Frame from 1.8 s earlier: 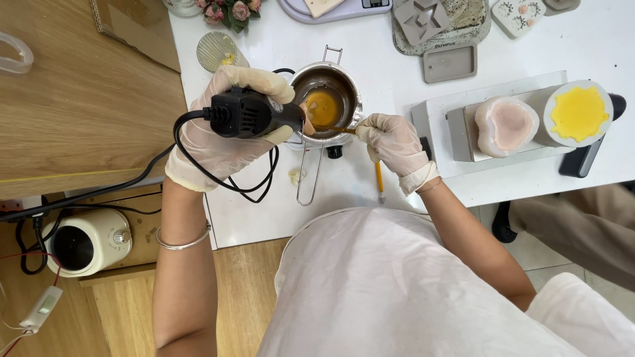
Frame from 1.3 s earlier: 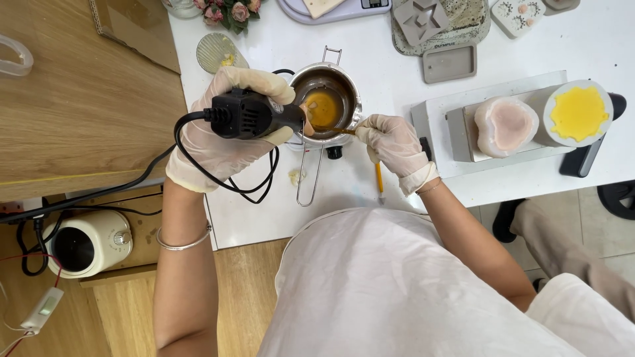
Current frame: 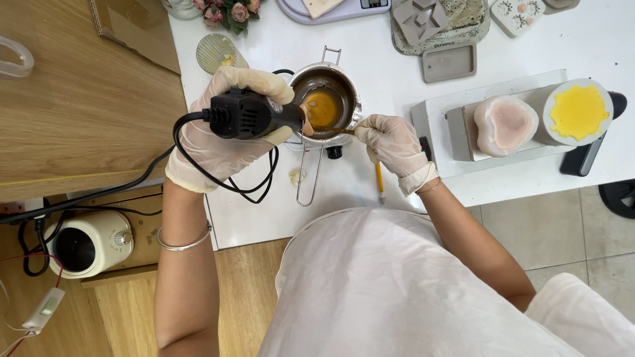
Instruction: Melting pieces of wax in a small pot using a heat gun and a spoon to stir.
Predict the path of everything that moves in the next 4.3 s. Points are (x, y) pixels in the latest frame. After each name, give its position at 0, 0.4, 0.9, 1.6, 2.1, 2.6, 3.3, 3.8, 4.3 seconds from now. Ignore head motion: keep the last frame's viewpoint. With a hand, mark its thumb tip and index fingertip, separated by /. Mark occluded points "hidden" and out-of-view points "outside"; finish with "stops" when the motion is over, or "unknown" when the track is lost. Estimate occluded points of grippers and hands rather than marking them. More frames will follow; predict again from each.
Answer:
metal stirring spoon: (333, 131) (337, 127) (340, 121) (342, 115) (339, 112) (329, 104) (328, 109) (327, 120) (320, 115)
left hand: (290, 129)/(270, 87) (289, 130)/(268, 88) (290, 131)/(269, 89) (298, 128)/(275, 90) (295, 129)/(268, 87) (289, 130)/(261, 95) (287, 129)/(259, 89) (286, 131)/(254, 90) (285, 130)/(252, 85)
right hand: (359, 130)/(356, 135) (362, 131)/(361, 129) (373, 133)/(364, 125) (365, 137)/(350, 114) (354, 133)/(350, 117) (344, 95)/(337, 90) (355, 120)/(333, 103) (352, 125)/(332, 116) (350, 127)/(327, 112)

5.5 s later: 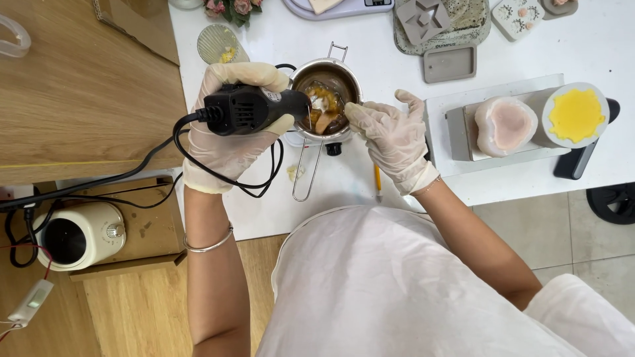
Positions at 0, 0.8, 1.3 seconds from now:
black heat gun: (252, 109) (264, 143) (257, 150)
metal stirring spoon: (336, 116) (334, 130) (327, 136)
left hand: (291, 127)/(263, 87) (305, 148)/(273, 121) (298, 157)/(263, 130)
right hand: (354, 126)/(342, 110) (353, 137)/(330, 124) (350, 133)/(330, 120)

